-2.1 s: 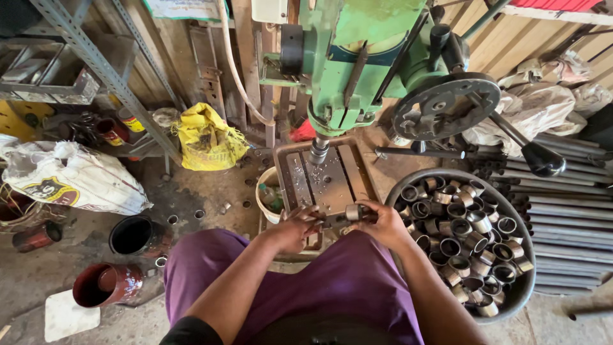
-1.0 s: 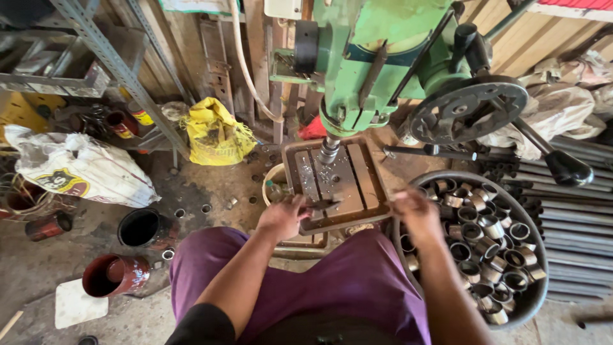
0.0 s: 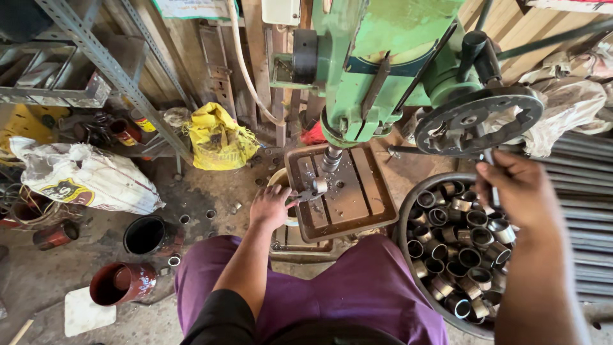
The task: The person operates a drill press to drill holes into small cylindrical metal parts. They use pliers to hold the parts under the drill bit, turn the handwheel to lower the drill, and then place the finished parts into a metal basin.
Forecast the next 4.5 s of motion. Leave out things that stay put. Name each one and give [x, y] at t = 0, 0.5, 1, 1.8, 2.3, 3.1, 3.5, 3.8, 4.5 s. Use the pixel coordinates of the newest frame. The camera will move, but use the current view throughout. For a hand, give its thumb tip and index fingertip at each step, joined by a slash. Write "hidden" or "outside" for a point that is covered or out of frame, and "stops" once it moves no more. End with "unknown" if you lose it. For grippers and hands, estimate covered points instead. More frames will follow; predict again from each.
right hand: [480, 166]/[472, 165] [472, 164]/[466, 161] [466, 162]/[467, 152] [457, 159]/[459, 151] [483, 124]/[465, 128] [556, 61]/[530, 32] [478, 173]/[483, 137] [479, 166]/[488, 148] [585, 158]/[557, 143]

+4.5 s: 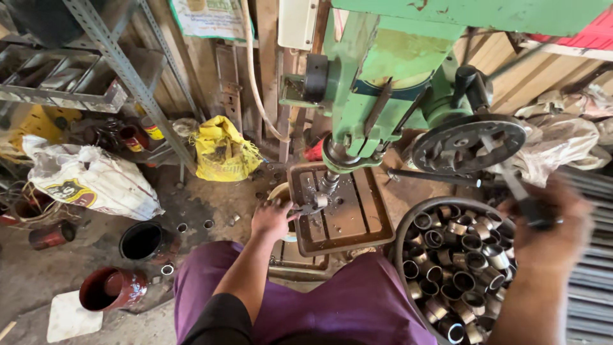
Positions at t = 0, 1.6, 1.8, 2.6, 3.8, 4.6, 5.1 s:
metal pliers: [305, 210] [258, 207] [309, 222] [329, 238] [304, 208] stops
short cylindrical metal sleeve: hidden [469, 250] [422, 239] [355, 228] [322, 199] stops
left hand: [296, 216]/[290, 204] [256, 223]/[249, 213] [292, 241]/[302, 217] [304, 251]/[316, 229] [296, 214]/[290, 204] stops
right hand: [574, 190]/[549, 174] [478, 245]/[478, 243] [433, 239]/[430, 226] [377, 243]/[384, 217] [479, 191]/[472, 185] [490, 192]/[482, 187] [470, 187]/[469, 176]

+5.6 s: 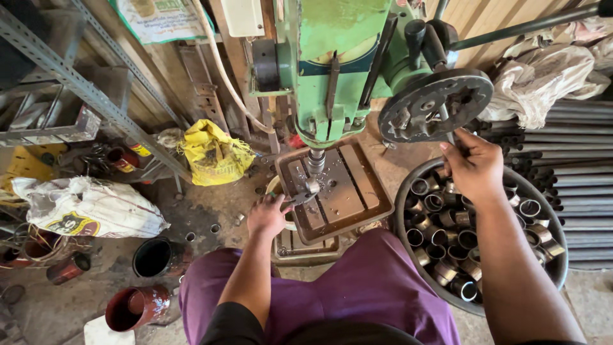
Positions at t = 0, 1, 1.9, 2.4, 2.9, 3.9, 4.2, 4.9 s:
right hand: [443, 146]/[443, 133] [475, 98]/[451, 108] [483, 135]/[480, 126] [470, 137]/[468, 148] [521, 26]/outside [444, 145]/[460, 137] [447, 139]/[462, 134] [444, 147]/[455, 146]

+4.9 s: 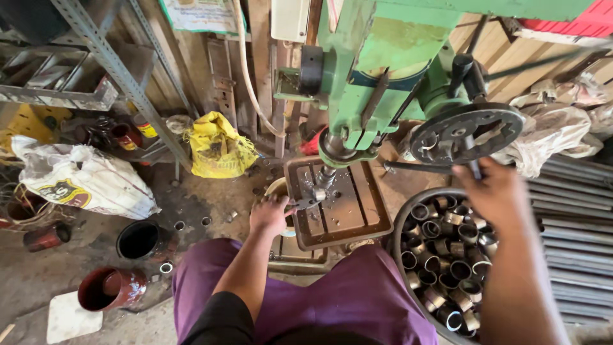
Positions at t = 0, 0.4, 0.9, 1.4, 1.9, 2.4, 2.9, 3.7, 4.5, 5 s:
metal pliers: [303, 204] [302, 205] [283, 207] [237, 215] [271, 206] [318, 221] [342, 230] [307, 212] [305, 206] [305, 206]
short cylindrical metal sleeve: [319, 194] [318, 194] [303, 189] hidden hidden hidden hidden hidden hidden hidden
short cylindrical metal sleeve: hidden hidden hidden hidden hidden [460, 235] [382, 233] [323, 202] [321, 196] [321, 196]
left hand: [295, 210]/[285, 203] [296, 212]/[284, 205] [271, 227]/[268, 213] [250, 232]/[241, 220] [256, 231]/[258, 215] [301, 237]/[311, 227] [329, 247]/[334, 237] [301, 221]/[292, 209] [300, 212]/[291, 204] [300, 213]/[291, 204]
right hand: [460, 175]/[469, 175] [530, 174]/[606, 154] [483, 203]/[518, 191] [473, 214]/[498, 196] [483, 250]/[499, 249] [477, 232]/[461, 230] [387, 229]/[381, 227] [496, 188]/[479, 176] [468, 179]/[466, 180] [460, 175]/[461, 172]

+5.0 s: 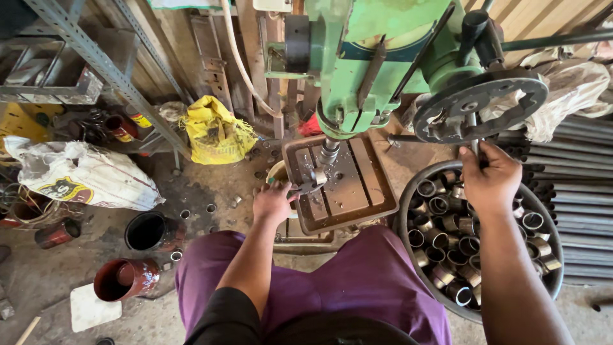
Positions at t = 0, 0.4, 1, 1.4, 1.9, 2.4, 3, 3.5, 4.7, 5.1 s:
metal pliers: [303, 189] [304, 189] [302, 190] [303, 188] [303, 188] [301, 187] [302, 187] [303, 187] [239, 201] [227, 208]
left hand: [298, 196]/[288, 187] [298, 197]/[290, 188] [296, 196]/[288, 187] [297, 197]/[288, 187] [296, 196]/[288, 186] [295, 194]/[286, 187] [295, 194]/[286, 187] [292, 196]/[288, 187] [241, 210]/[228, 204] [234, 209]/[214, 205]
right hand: [464, 149]/[465, 146] [462, 149]/[461, 147] [457, 147]/[457, 146] [459, 132]/[449, 141] [581, 1]/[490, 0] [496, 136]/[481, 108] [478, 155]/[490, 132] [481, 153]/[487, 144] [464, 229]/[473, 232] [481, 208]/[483, 212]

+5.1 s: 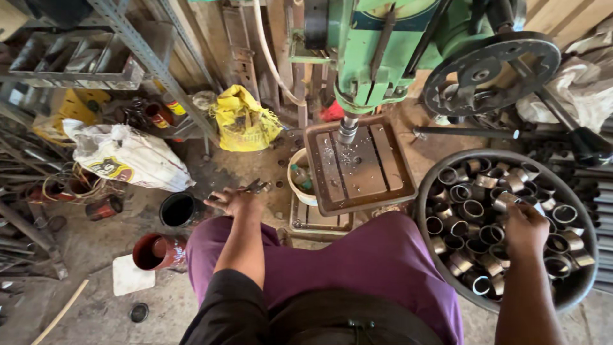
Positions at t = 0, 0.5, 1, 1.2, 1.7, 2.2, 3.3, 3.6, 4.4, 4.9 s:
metal pliers: [251, 189] [342, 193] [358, 204] [355, 204] [325, 176] stops
black handwheel with feed handles: [490, 75] [490, 75] [490, 75] [490, 75] [501, 85] [502, 86] [502, 85] [503, 82] [506, 82] [512, 83]
short cylindrical metal sleeve: [506, 201] [413, 190] [390, 200] [384, 198] [342, 167] stops
left hand: [257, 190]/[239, 186] [315, 214]/[330, 200] [330, 226]/[342, 218] [326, 219]/[339, 209] [319, 183]/[309, 173] stops
right hand: [508, 204]/[509, 208] [417, 196]/[421, 192] [396, 214]/[404, 200] [396, 207]/[400, 188] outside/[578, 109] [529, 136]/[523, 144] [498, 136]/[498, 136] [496, 133]/[496, 132] [490, 131]/[496, 124] [487, 119]/[481, 132]

